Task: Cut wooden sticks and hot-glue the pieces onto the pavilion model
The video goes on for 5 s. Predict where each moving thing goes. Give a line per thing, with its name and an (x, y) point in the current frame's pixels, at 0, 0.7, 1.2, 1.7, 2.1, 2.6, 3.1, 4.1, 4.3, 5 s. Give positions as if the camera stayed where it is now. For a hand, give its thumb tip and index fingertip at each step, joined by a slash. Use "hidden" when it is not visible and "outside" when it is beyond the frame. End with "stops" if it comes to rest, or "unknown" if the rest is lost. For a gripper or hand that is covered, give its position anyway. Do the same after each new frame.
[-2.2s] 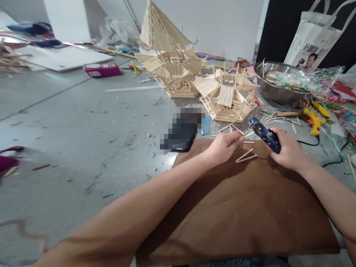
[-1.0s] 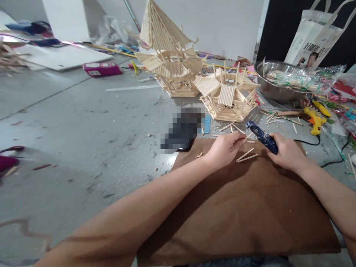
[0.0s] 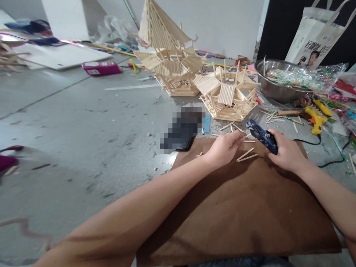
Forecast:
blue cutting pliers: (263, 137) (263, 137) (263, 138) (263, 136) (274, 126) (276, 142) stops
yellow hot glue gun: (315, 119) (315, 119) (315, 119) (315, 119) (315, 119) (317, 118) (324, 109) (275, 93) (271, 96) (270, 97)
thin wooden stick: (246, 136) (245, 137) (246, 137) (248, 133) (247, 129) (248, 127) (245, 122) (235, 113) stops
left hand: (243, 138)/(239, 148) (244, 140)/(239, 149) (243, 139)/(240, 147) (244, 137)/(242, 144) (243, 134)/(241, 140) (244, 135)/(245, 137) (240, 129)/(238, 138) (231, 122)/(228, 127) stops
right hand: (269, 149)/(266, 132) (268, 150)/(265, 133) (268, 151)/(266, 135) (269, 146)/(268, 137) (273, 138)/(282, 124) (317, 125)/(320, 127) (322, 124)/(325, 123) (278, 110)/(275, 107) (273, 113)/(270, 112) (274, 109)/(272, 117)

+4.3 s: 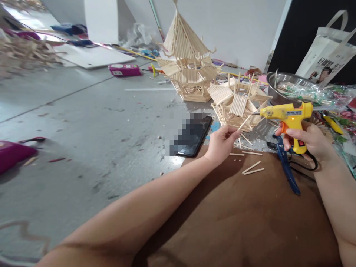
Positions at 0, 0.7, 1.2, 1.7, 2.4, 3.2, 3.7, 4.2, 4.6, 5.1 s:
yellow hot glue gun: (291, 119) (291, 121) (291, 121) (291, 121) (289, 121) (286, 122) (298, 118) (309, 114) (294, 115) (274, 111)
thin wooden stick: (244, 123) (244, 123) (245, 122) (245, 123) (245, 122) (244, 122) (243, 121) (245, 116) (245, 112) (243, 109)
left hand: (240, 132)/(237, 137) (240, 132)/(237, 136) (241, 132)/(238, 136) (240, 132)/(238, 136) (240, 132)/(238, 137) (242, 132)/(238, 138) (242, 129)/(238, 134) (248, 122)/(241, 129) (247, 120)/(241, 126) (243, 118)/(238, 125)
right hand: (286, 130)/(283, 128) (288, 126)/(284, 134) (288, 127)/(285, 134) (287, 127)/(286, 135) (287, 128)/(285, 134) (281, 131)/(282, 139) (291, 125)/(288, 131) (297, 120)/(295, 127) (287, 122)/(285, 129) (268, 122)/(272, 125)

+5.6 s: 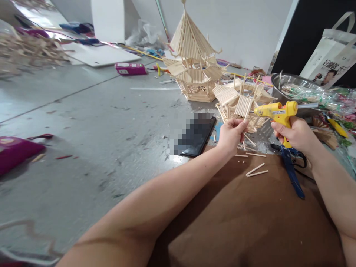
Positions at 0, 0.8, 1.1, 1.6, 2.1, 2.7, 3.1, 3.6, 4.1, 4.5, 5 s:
yellow hot glue gun: (280, 116) (280, 116) (280, 116) (291, 114) (287, 113) (283, 112) (283, 113) (282, 113) stops
right hand: (271, 126)/(276, 130) (270, 126)/(277, 133) (270, 127)/(277, 133) (281, 121)/(283, 130) (278, 120)/(279, 127) (273, 120)/(275, 124) (272, 120)/(274, 124) (272, 119)/(273, 124) stops

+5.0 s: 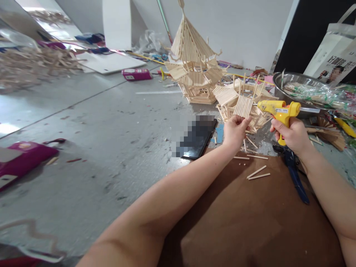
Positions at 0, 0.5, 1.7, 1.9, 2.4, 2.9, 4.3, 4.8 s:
yellow hot glue gun: (281, 113) (281, 114) (296, 109) (303, 106) (316, 109) (316, 113) (310, 116) (307, 117)
thin wooden stick: hidden hidden hidden hidden hidden hidden (231, 118) (229, 109)
left hand: (250, 117)/(246, 125) (250, 117)/(246, 125) (255, 135)/(251, 139) (251, 143)/(252, 146) (234, 154)/(236, 155) (225, 144)/(226, 145) (228, 121)/(229, 120) (230, 114)/(228, 118)
right hand: (272, 120)/(273, 125) (272, 121)/(273, 128) (289, 115)/(286, 118) (294, 114)/(290, 114) (308, 121)/(302, 120) (309, 122)/(305, 123) (302, 125)/(296, 123) (300, 127)/(294, 127)

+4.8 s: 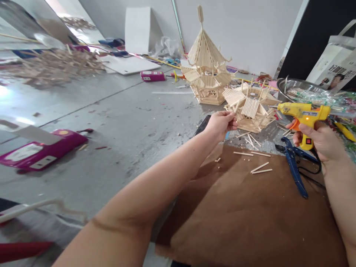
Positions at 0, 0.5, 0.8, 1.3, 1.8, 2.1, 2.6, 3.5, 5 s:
yellow hot glue gun: (305, 117) (304, 117) (303, 117) (301, 118) (301, 116) (287, 101) (272, 93) (284, 95) (289, 117)
thin wooden stick: (236, 109) (242, 106) (243, 105) (244, 105) (244, 103) (243, 104) (242, 105) (243, 107) (247, 118)
left hand: (236, 114)/(235, 117) (240, 110)/(238, 114) (242, 109)/(239, 113) (243, 108)/(242, 112) (243, 107)/(241, 113) (243, 107)/(240, 112) (243, 111)/(240, 114) (243, 113)/(240, 118) (243, 124)/(238, 127)
right hand: (299, 125)/(294, 126) (298, 126)/(293, 127) (296, 127)/(292, 128) (295, 127)/(291, 127) (294, 124)/(289, 125) (280, 111)/(279, 112) (263, 102)/(267, 102) (277, 101)/(277, 105) (284, 124)/(284, 131)

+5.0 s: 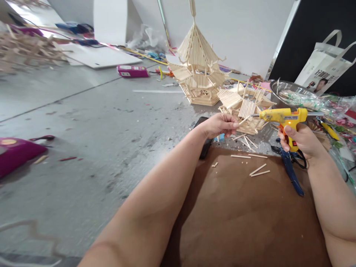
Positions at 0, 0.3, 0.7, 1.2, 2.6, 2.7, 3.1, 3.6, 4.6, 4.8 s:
yellow hot glue gun: (287, 120) (287, 120) (286, 120) (272, 109) (262, 105) (262, 105) (262, 105) (261, 105) (278, 106) (275, 106)
thin wooden stick: (244, 120) (244, 120) (244, 120) (238, 112) (234, 109) (234, 109) (234, 108) (234, 108) (240, 117) (241, 117)
left hand: (241, 127)/(235, 129) (242, 127)/(235, 129) (241, 126)/(235, 127) (236, 119)/(232, 120) (232, 117)/(229, 119) (232, 117)/(229, 118) (232, 117)/(229, 118) (232, 117)/(229, 119) (240, 118)/(235, 120) (240, 117)/(236, 119)
right hand: (284, 127)/(282, 133) (284, 127)/(281, 133) (282, 127)/(281, 132) (265, 117)/(268, 119) (254, 117)/(257, 115) (254, 117)/(257, 114) (254, 117)/(257, 114) (254, 117)/(257, 115) (269, 114)/(271, 116) (266, 115)/(267, 114)

